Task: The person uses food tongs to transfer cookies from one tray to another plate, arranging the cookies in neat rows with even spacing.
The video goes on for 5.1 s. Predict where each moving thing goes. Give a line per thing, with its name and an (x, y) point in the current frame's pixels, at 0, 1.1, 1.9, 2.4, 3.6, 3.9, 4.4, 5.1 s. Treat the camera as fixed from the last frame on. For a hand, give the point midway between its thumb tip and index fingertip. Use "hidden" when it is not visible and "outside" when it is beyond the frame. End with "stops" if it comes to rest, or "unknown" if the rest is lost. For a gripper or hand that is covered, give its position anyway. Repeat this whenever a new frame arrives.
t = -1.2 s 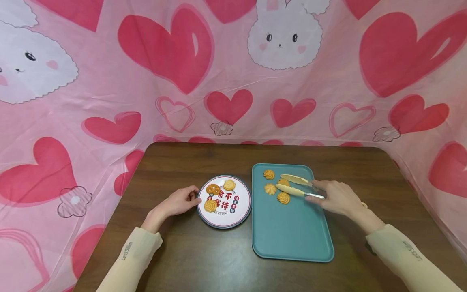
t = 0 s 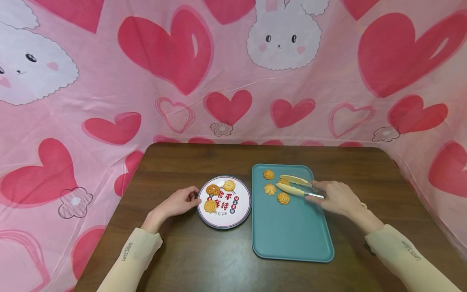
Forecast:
yellow-tipped metal food tongs: (310, 189) (300, 183) (269, 187) (256, 192) (250, 197) (250, 197) (250, 198) (256, 190)
round golden cookie: (284, 183) (273, 177) (242, 187) (231, 193) (227, 198) stops
right hand: (311, 192) (300, 187) (269, 190) (256, 196) (249, 199) (249, 199) (248, 200) (257, 194)

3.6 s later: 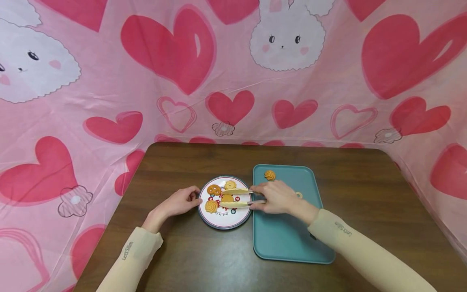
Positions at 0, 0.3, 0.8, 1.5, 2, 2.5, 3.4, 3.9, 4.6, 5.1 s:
yellow-tipped metal food tongs: (252, 198) (252, 198) (251, 199) (258, 191) (282, 188) (299, 194) (311, 204) stops
right hand: (250, 200) (250, 200) (249, 201) (259, 195) (282, 193) (300, 198) (313, 207) stops

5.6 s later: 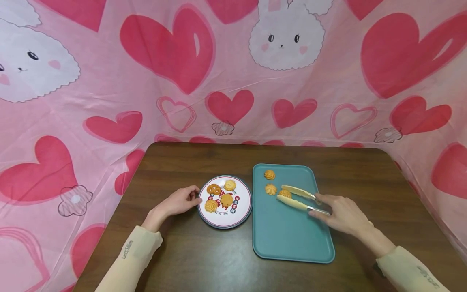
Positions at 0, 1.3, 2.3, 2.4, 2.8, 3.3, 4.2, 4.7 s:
yellow-tipped metal food tongs: (312, 203) (280, 200) (253, 209) (252, 209) (249, 214) stops
golden swirl butter cookie: (285, 194) (250, 196) (226, 210) (225, 211) (223, 215) stops
right hand: (314, 206) (279, 203) (252, 213) (251, 214) (248, 217) stops

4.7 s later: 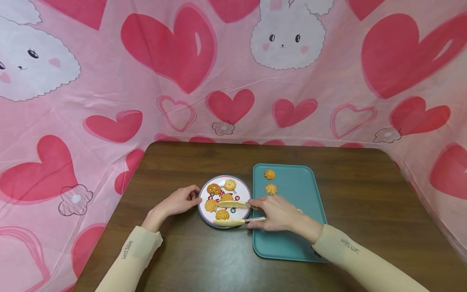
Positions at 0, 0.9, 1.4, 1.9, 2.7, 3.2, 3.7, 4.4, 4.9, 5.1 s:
yellow-tipped metal food tongs: (249, 213) (266, 187) (280, 178) (290, 177) (293, 180) stops
right hand: (248, 217) (265, 191) (280, 180) (290, 179) (292, 182) stops

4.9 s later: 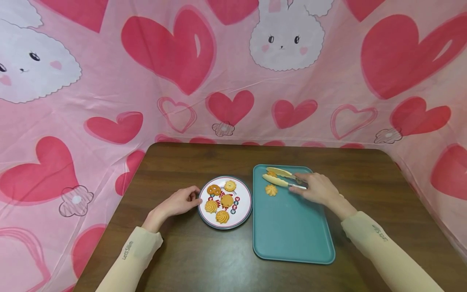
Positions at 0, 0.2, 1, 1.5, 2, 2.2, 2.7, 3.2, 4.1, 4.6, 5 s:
yellow-tipped metal food tongs: (294, 181) (294, 181) (295, 180) (287, 179) (274, 187) (270, 190) (267, 193) (267, 193) (266, 193) (271, 190) (279, 186)
darker golden swirl butter cookie: (271, 174) (271, 174) (272, 173) (262, 174) (249, 184) (246, 188) (244, 191) (243, 193) (242, 194) stops
right hand: (294, 183) (294, 183) (294, 182) (286, 182) (273, 190) (270, 193) (267, 196) (266, 197) (266, 197) (271, 194) (278, 190)

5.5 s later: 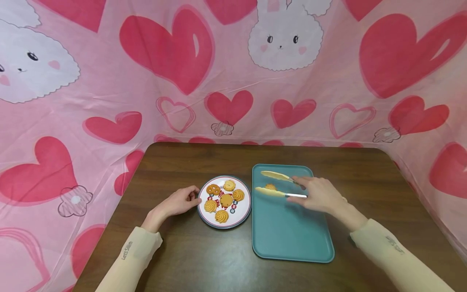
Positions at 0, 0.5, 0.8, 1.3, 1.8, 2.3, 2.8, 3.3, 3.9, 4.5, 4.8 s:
yellow-tipped metal food tongs: (290, 187) (298, 192) (299, 194) (299, 194) (299, 195) (298, 193) (288, 194) (274, 201) (267, 207) stops
pale flower-shaped butter cookie: (270, 188) (270, 188) (270, 188) (270, 189) (270, 189) (269, 187) (258, 190) (245, 201) (237, 210) stops
right hand: (291, 191) (298, 194) (299, 196) (299, 198) (299, 198) (299, 196) (288, 198) (274, 206) (266, 211) stops

